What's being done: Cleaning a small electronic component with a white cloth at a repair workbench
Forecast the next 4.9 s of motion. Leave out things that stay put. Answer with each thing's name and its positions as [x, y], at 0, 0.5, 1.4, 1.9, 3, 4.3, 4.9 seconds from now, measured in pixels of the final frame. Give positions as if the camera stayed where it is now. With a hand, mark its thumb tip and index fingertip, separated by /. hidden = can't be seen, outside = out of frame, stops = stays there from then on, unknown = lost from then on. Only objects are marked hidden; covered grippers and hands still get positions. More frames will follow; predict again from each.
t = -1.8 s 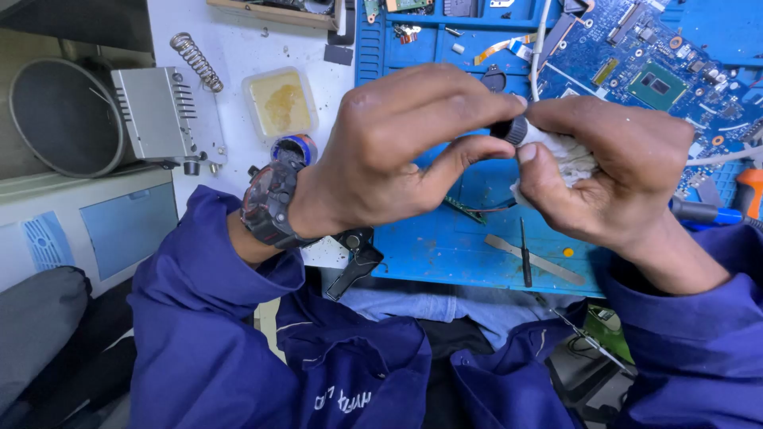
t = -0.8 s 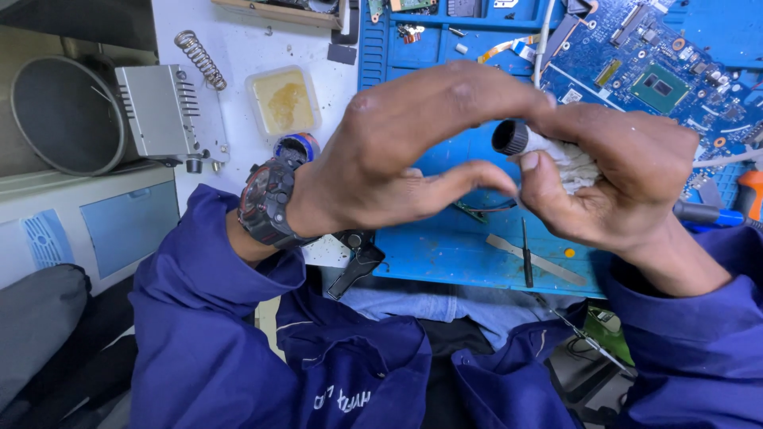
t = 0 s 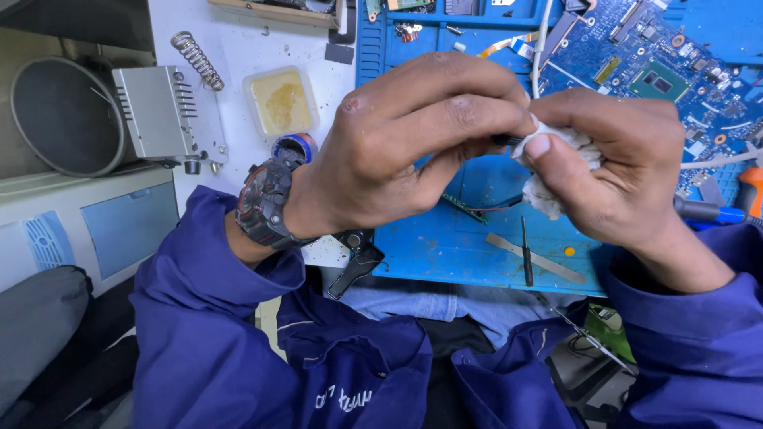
black knurled nut with metal sleeve: [505, 141] [509, 136] [514, 129] [514, 111] [505, 114] [514, 136] [511, 121]
crumpled white cloth: [565, 157] [570, 152] [564, 153] [580, 125] [548, 172] [566, 154] [558, 152]
left hand: [506, 120]/[528, 120] [481, 128]/[534, 121] [525, 174]/[522, 91] [513, 130]/[513, 86] [516, 134]/[511, 93] [517, 144]/[523, 118] [522, 140]/[505, 117]
right hand: [534, 137]/[519, 127] [538, 134]/[526, 118] [533, 148]/[530, 125] [609, 79]/[563, 51] [544, 117]/[512, 115] [533, 140]/[525, 127] [528, 134]/[525, 130]

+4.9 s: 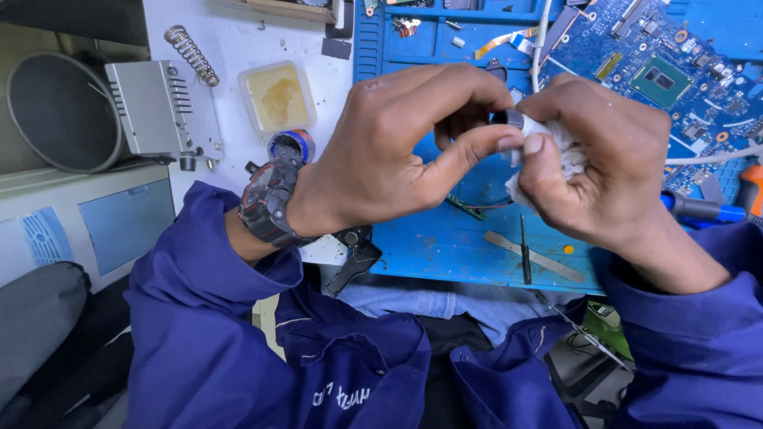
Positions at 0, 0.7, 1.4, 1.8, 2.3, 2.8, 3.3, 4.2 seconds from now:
black knurled nut with metal sleeve: [510, 119] [506, 140] [512, 117] [512, 124] [507, 132] [509, 125] [518, 125] [516, 140]
left hand: [520, 138]/[504, 115] [507, 139]/[519, 123] [519, 140]/[517, 100] [520, 137]/[526, 107] [507, 122]/[533, 111] [505, 109]/[532, 99] [517, 141]/[522, 103] [517, 139]/[537, 121]
right hand: [528, 132]/[524, 127] [529, 134]/[526, 120] [532, 128]/[528, 118] [529, 132]/[524, 115] [521, 130]/[513, 126] [530, 124]/[501, 107] [532, 129]/[523, 128] [529, 134]/[521, 120]

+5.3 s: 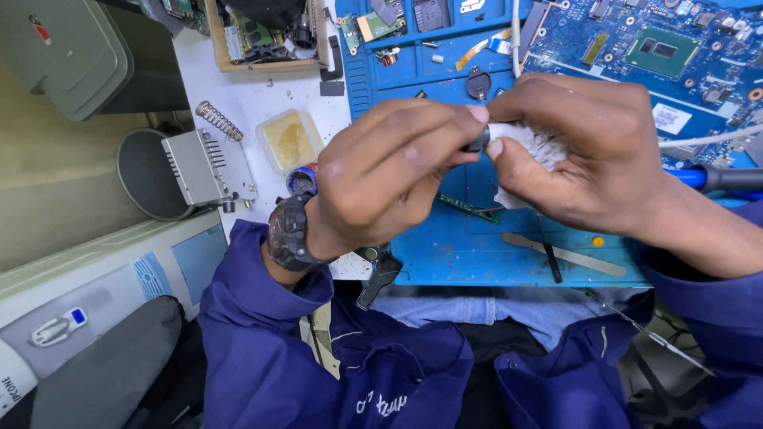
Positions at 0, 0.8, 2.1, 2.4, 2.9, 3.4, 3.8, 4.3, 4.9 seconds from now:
black knurled nut with metal sleeve: [479, 141] [473, 130] [477, 140] [477, 138] [477, 133] [460, 120] [442, 150] [442, 147] [428, 129]
crumpled white cloth: [531, 150] [529, 147] [540, 149] [543, 168] [577, 120] [583, 104] [573, 109] [553, 141] [544, 102]
left hand: [464, 143]/[473, 124] [484, 154]/[466, 114] [492, 174]/[471, 106] [472, 145]/[487, 136] [469, 154]/[469, 111] [463, 138]/[459, 82] [476, 163]/[445, 113] [473, 151]/[443, 104] [483, 160]/[489, 115]
right hand: [495, 131]/[490, 119] [493, 137]/[494, 124] [497, 140]/[491, 125] [493, 143]/[487, 157] [570, 46]/[527, 65] [579, 34]/[553, 46] [533, 65]/[560, 37] [535, 107]/[550, 73] [530, 84]/[586, 32]

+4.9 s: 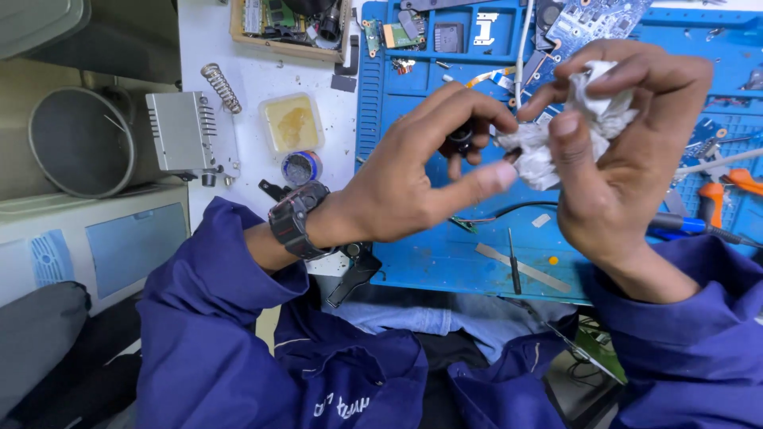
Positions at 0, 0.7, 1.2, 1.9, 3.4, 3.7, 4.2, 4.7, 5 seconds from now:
black knurled nut with metal sleeve: [460, 138] [446, 148] [427, 138] [419, 140] [429, 152] [432, 144] [419, 136] [428, 145] [418, 139]
crumpled white cloth: [572, 131] [554, 144] [550, 132] [505, 154] [505, 171] [508, 167] [499, 170] [519, 148] [517, 141]
left hand: [509, 172]/[513, 137] [495, 162]/[499, 144] [499, 159]/[470, 145] [486, 146]/[469, 136] [495, 164]/[487, 139] [480, 156]/[487, 144] [480, 153]/[470, 146] [498, 173]/[492, 140] [490, 163]/[484, 126]
right hand: [567, 114]/[612, 83] [518, 152]/[578, 94] [539, 115]/[581, 94] [488, 159]/[498, 130] [511, 144]/[516, 116] [522, 137]/[541, 107] [493, 167]/[491, 137] [501, 143]/[515, 122] [507, 138]/[515, 137]

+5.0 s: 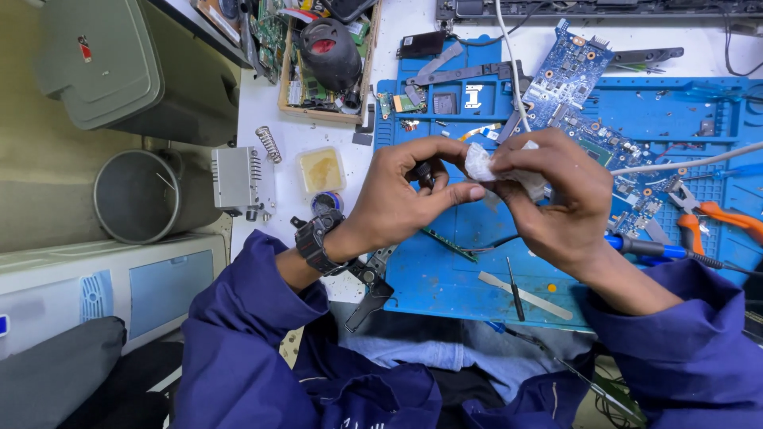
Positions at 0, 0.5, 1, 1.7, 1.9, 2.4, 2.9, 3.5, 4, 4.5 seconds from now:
crumpled white cloth: [501, 170] [503, 182] [522, 188] [525, 186] [516, 184] [486, 172] [516, 195] [511, 198] [496, 191] [488, 183]
left hand: [481, 189]/[474, 160] [479, 187]/[477, 175] [482, 191]/[479, 172] [478, 181]/[477, 167] [473, 170]/[472, 164] [476, 180]/[478, 162] [475, 176]/[484, 171] stops
right hand: [494, 170]/[497, 166] [477, 192]/[493, 152] [493, 177]/[497, 167] [503, 173]/[505, 163] [482, 182]/[486, 161] [487, 172]/[482, 170] [490, 179]/[489, 174] [484, 184]/[485, 174] stops

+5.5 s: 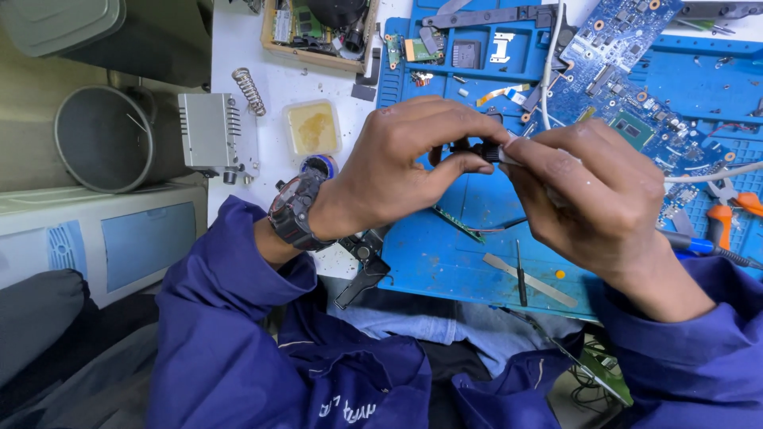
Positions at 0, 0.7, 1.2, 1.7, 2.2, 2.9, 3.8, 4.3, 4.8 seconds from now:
black knurled nut with metal sleeve: [486, 151] [497, 146] [497, 148] [496, 150] [512, 166] [500, 153] [506, 164] [502, 149] [513, 178]
crumpled white cloth: [510, 157] [518, 147] [552, 178] [522, 189] [539, 186] [530, 152] [540, 186] [520, 144] [557, 176]
left hand: [495, 162]/[505, 139] [497, 157]/[516, 134] [482, 153]/[505, 163] [502, 161]/[500, 133] [478, 176]/[509, 175] [496, 158]/[490, 143] [501, 166]/[516, 153] [494, 158]/[497, 130] [494, 172]/[511, 180]
right hand: [510, 158]/[511, 149] [524, 160]/[518, 151] [510, 168]/[523, 156] [489, 182]/[511, 155] [521, 157]/[532, 151] [511, 156]/[513, 156] [515, 174]/[543, 152] [511, 159]/[513, 147] [523, 170]/[557, 132]

